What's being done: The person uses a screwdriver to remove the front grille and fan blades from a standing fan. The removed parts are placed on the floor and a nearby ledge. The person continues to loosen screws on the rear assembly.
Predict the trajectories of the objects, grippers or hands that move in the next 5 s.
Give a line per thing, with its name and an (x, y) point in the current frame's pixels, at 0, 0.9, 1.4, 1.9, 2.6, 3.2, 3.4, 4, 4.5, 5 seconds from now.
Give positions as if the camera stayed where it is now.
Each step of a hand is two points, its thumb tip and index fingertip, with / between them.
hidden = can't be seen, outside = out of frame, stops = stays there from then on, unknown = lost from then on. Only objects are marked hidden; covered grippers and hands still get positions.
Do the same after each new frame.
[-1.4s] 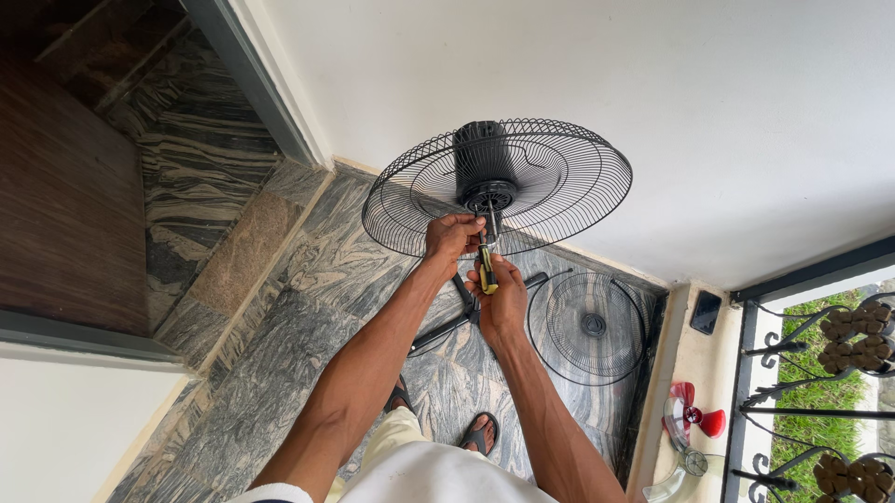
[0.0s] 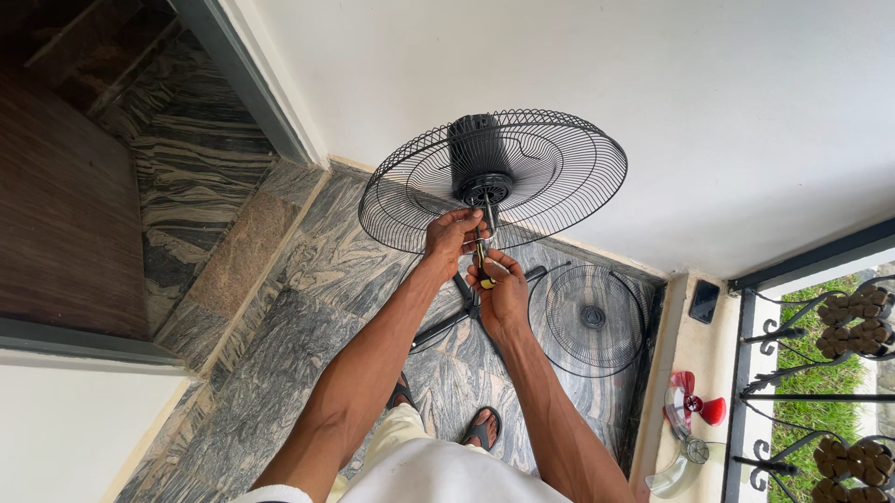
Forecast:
black and yellow screwdriver: (480, 254) (482, 253) (481, 254) (480, 254) (476, 256) (476, 258) (476, 257) (478, 258) (491, 283) (498, 294)
left hand: (479, 216)/(475, 217) (480, 221)/(477, 218) (479, 220)/(477, 216) (474, 221)/(471, 215) (475, 219)/(472, 217) (471, 223)/(467, 220) (474, 223)/(469, 221) (471, 223)/(472, 216) (462, 203)/(472, 215) (453, 212)/(481, 222)
right hand: (492, 260)/(489, 254) (493, 258)/(488, 254) (496, 259)/(485, 254) (491, 261)/(483, 254) (487, 262)/(481, 252) (484, 264)/(479, 254) (487, 261)/(482, 251) (490, 266)/(483, 248) (500, 294)/(497, 277) (508, 306)/(505, 287)

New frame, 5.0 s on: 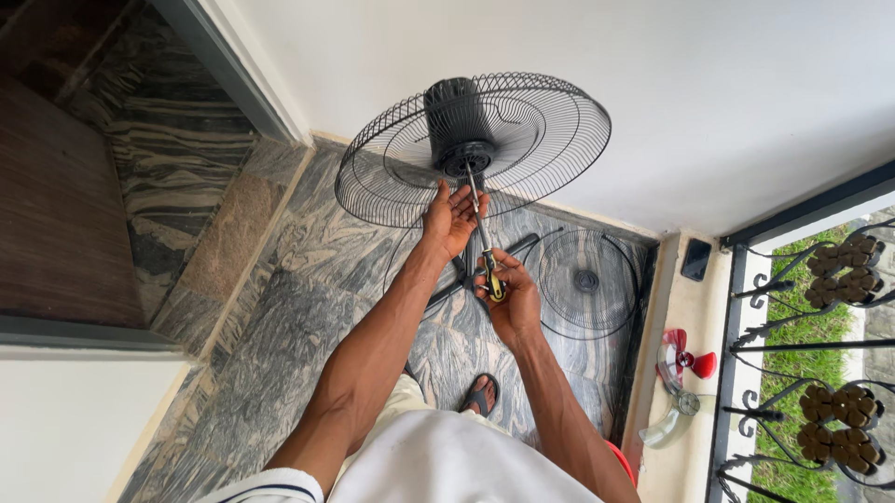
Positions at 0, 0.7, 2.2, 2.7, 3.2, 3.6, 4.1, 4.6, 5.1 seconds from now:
black and yellow screwdriver: (488, 260) (544, 270) (510, 289) (505, 237) (461, 141) (458, 113) (466, 99) (455, 97) (458, 90)
left hand: (440, 182)/(469, 190) (474, 202)/(490, 205) (433, 228)/(445, 233) (445, 196)/(457, 202) (417, 91)/(431, 106) (422, 64)/(446, 87) (422, 56)/(448, 81) (419, 51)/(447, 72) (417, 50)/(447, 68)
right hand: (499, 271)/(495, 253) (554, 283)/(551, 265) (515, 300)/(519, 283) (506, 244)/(513, 233) (471, 140)/(467, 133) (467, 120)/(462, 115) (466, 105)/(469, 100) (465, 95)/(461, 99) (465, 95)/(465, 88)

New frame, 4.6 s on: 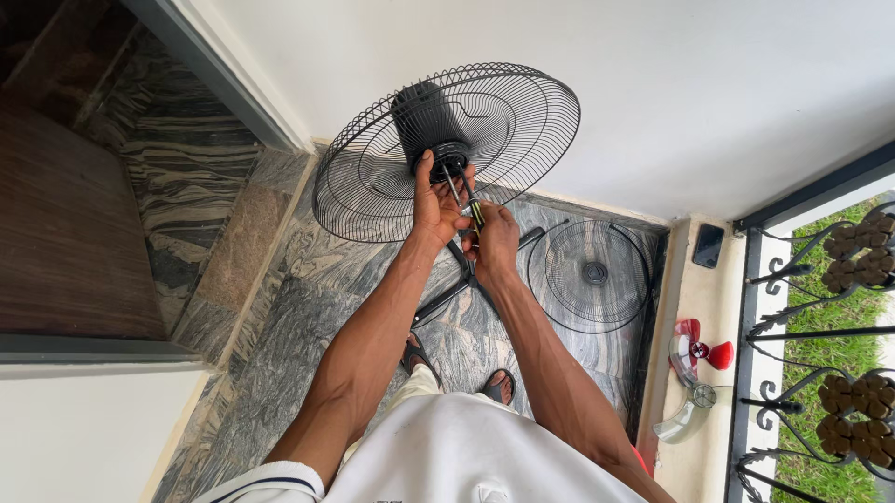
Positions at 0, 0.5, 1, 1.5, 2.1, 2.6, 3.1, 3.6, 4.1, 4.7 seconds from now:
black and yellow screwdriver: (473, 204) (476, 195) (481, 192) (487, 190) (488, 191) (483, 195) (493, 221) stops
right hand: (486, 203)/(480, 204) (485, 202)/(483, 190) (485, 204)/(482, 184) (486, 196)/(492, 183) (494, 196)/(498, 191) (494, 200)/(501, 198) (494, 226)/(507, 218) (509, 218)/(505, 219) (491, 219)/(501, 215) (493, 222)/(502, 219)

